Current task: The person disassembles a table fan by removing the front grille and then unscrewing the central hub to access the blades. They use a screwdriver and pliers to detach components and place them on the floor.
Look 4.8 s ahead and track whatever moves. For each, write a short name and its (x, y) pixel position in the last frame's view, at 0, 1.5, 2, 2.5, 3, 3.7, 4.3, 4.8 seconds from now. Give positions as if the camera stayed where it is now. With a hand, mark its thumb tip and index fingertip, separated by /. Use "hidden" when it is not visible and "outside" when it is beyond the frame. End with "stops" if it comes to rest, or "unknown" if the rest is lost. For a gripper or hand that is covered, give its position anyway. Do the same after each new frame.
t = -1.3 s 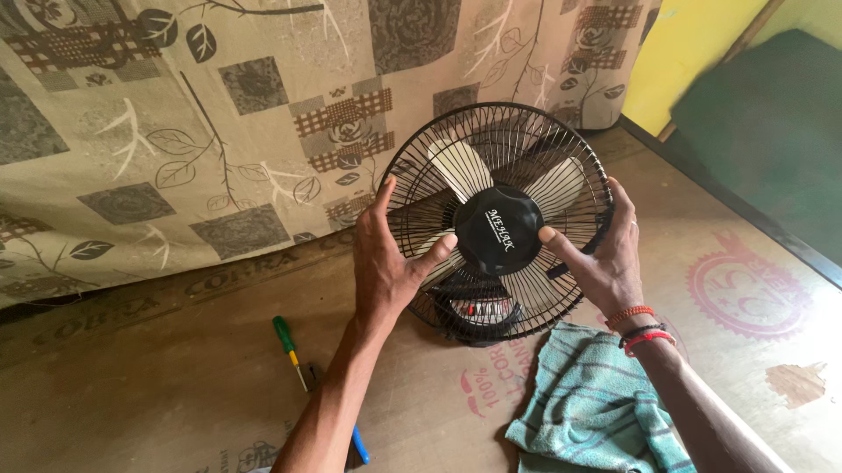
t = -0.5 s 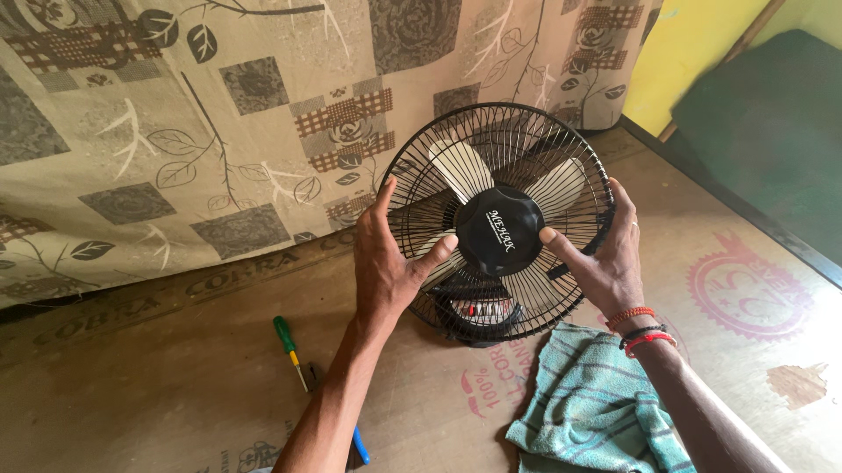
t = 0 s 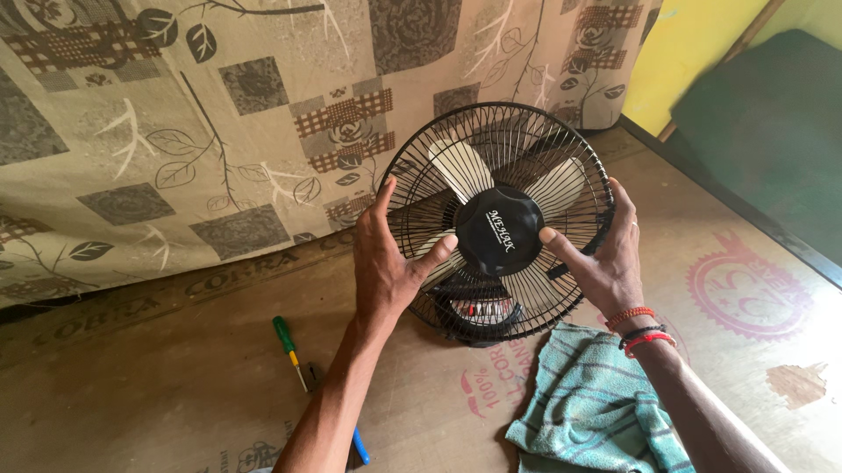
black table fan: (499, 226) (492, 238) (490, 243) (476, 248) (485, 238) (450, 244) (450, 254) (448, 251)
left hand: (453, 244)/(387, 182) (414, 230)/(409, 173) (473, 333)/(427, 270) (503, 253)/(407, 220) (546, 227)/(427, 161) (402, 247)/(360, 163) (360, 258)/(351, 231) (371, 269)/(358, 260)
right hand: (545, 236)/(615, 181) (564, 259)/(652, 236) (547, 283)/(612, 204) (504, 313)/(592, 231) (484, 335)/(566, 265) (499, 261)/(535, 186) (480, 256)/(512, 170) (484, 233)/(533, 168)

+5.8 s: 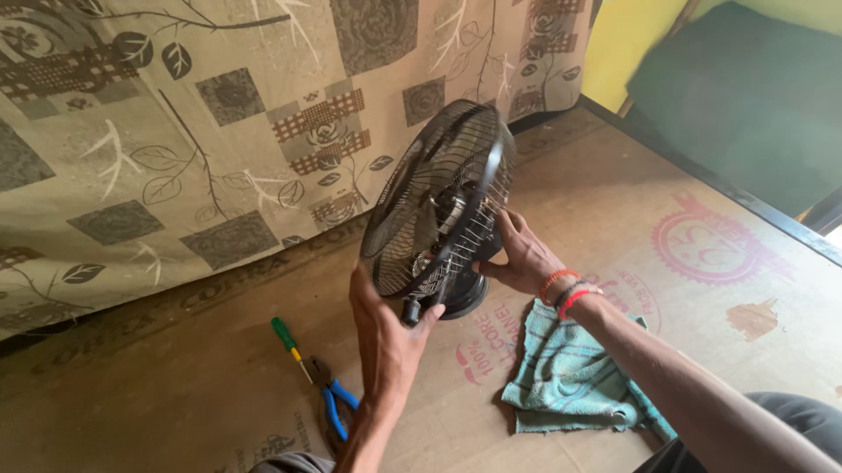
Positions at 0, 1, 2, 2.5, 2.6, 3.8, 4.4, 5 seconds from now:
black table fan: (443, 217) (419, 219) (370, 237) (373, 236) (377, 234) (426, 231) (411, 210) (438, 210)
left hand: (442, 307)/(356, 263) (423, 160)/(433, 199) (374, 183)/(370, 231) (399, 195)/(396, 224) (421, 209)/(401, 231) (407, 278)/(347, 226) (453, 267)/(410, 209) (494, 349)/(498, 291)
right hand: (477, 269)/(489, 210) (498, 309)/(497, 272) (441, 258)/(483, 190) (464, 227)/(485, 208) (473, 201)/(488, 199) (499, 164)/(476, 210) (532, 146)/(502, 185) (536, 179)/(548, 174)

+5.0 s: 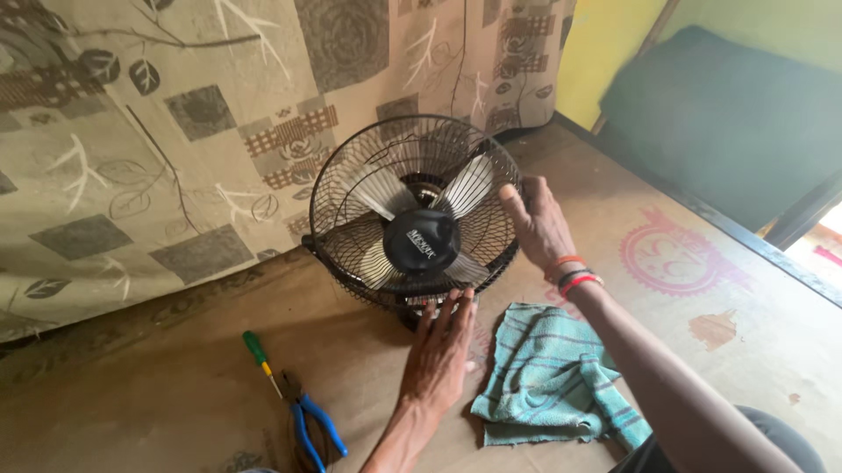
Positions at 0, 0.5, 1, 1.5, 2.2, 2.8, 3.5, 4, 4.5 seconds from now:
black table fan: (416, 221) (435, 226) (432, 227) (423, 228) (426, 226) (429, 219) (415, 221) stops
green-handled screwdriver: (263, 364) (263, 364) (263, 364) (263, 364) (263, 364) (263, 364) (263, 364) (253, 361) (286, 360)
blue-handled pliers: (307, 414) (307, 414) (307, 414) (307, 414) (307, 414) (307, 414) (307, 414) (310, 429) (355, 373)
left hand: (470, 359)/(472, 300) (402, 277)/(322, 192) (382, 275)/(325, 209) (378, 280)/(321, 206) (369, 283)/(325, 219) (358, 286)/(310, 222) (303, 365)/(280, 340) (294, 385)/(283, 377) (292, 377)/(286, 370)
right hand: (507, 189)/(521, 185) (519, 228)/(534, 187) (504, 251)/(522, 189) (497, 253)/(519, 184) (502, 250)/(520, 185) (489, 257)/(526, 260) (300, 372)/(313, 364) (296, 440)/(286, 398) (354, 387)/(356, 345)

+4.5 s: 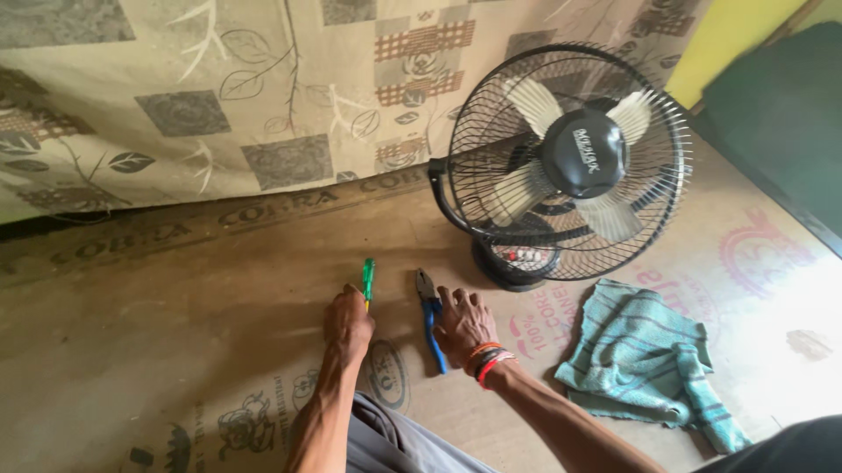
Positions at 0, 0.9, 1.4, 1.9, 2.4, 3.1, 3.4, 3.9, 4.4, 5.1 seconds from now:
black table fan: (559, 168) (559, 168) (566, 166) (538, 171) (565, 170) (572, 162) (582, 150) (563, 157) stops
green-handled screwdriver: (367, 289) (540, 308) (680, 206) (655, 138) (680, 175) (723, 115) (700, 171) (693, 198) (693, 205) (698, 204)
blue-handled pliers: (432, 315) (474, 331) stops
left hand: (361, 307)/(355, 299) (459, 230)/(440, 219) (449, 179)/(438, 177) (496, 241)/(475, 250) (579, 263)/(549, 271) (639, 217)/(647, 119) (672, 207)/(641, 114) (676, 153)/(666, 98) stops
right hand: (435, 329)/(441, 288) (562, 327)/(553, 310) (655, 232)/(652, 230) (646, 165)/(646, 163) (677, 185)/(652, 188) (714, 140)/(689, 138) (703, 192)/(673, 190) (704, 211)/(661, 220) (701, 219)/(658, 230) (703, 217)/(664, 226)

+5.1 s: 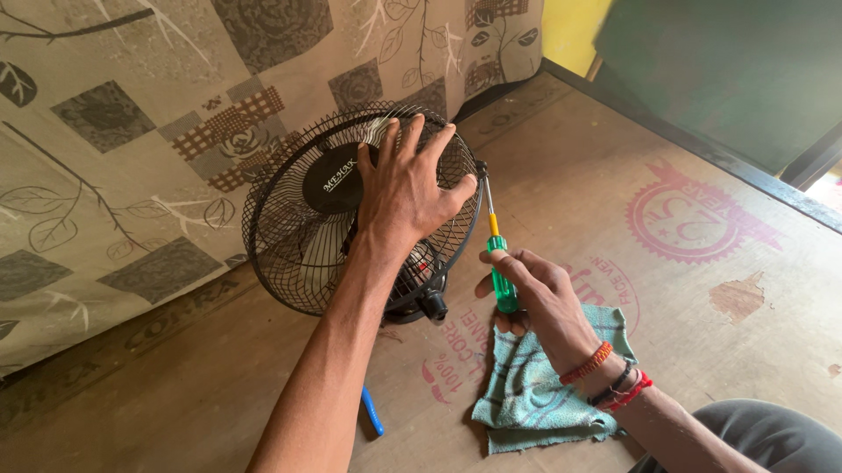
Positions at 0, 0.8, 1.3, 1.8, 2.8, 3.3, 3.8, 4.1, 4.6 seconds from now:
right hand: (501, 255)/(483, 264) (512, 242)/(489, 236) (496, 261)/(491, 254) (516, 244)/(485, 232) (505, 250)/(476, 252) (516, 240)/(479, 242) (495, 265)/(484, 266) (499, 261)/(481, 264) (494, 277)/(472, 261)

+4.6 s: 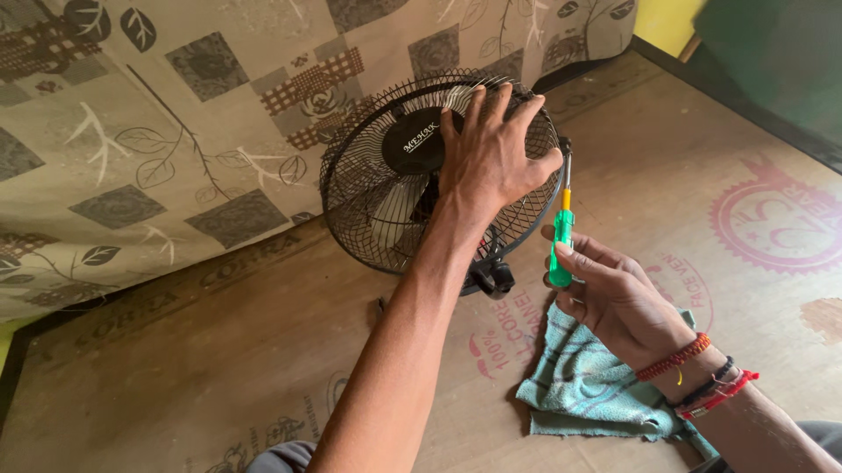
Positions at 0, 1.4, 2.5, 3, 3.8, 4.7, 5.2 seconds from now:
green-handled screwdriver: (564, 215) (585, 208) (579, 208) (576, 210) (583, 205) (575, 210) (573, 185)
left hand: (555, 156)/(535, 96) (554, 161)/(538, 99) (555, 161)/(537, 100) (553, 160)/(534, 99) (554, 161)/(533, 99) (552, 160)/(531, 100) (559, 135)/(520, 86)
right hand: (568, 251)/(543, 233) (606, 227)/(569, 225) (601, 232)/(572, 227) (591, 229)/(556, 232) (608, 225)/(571, 224) (601, 234)/(571, 220) (587, 202)/(561, 184)

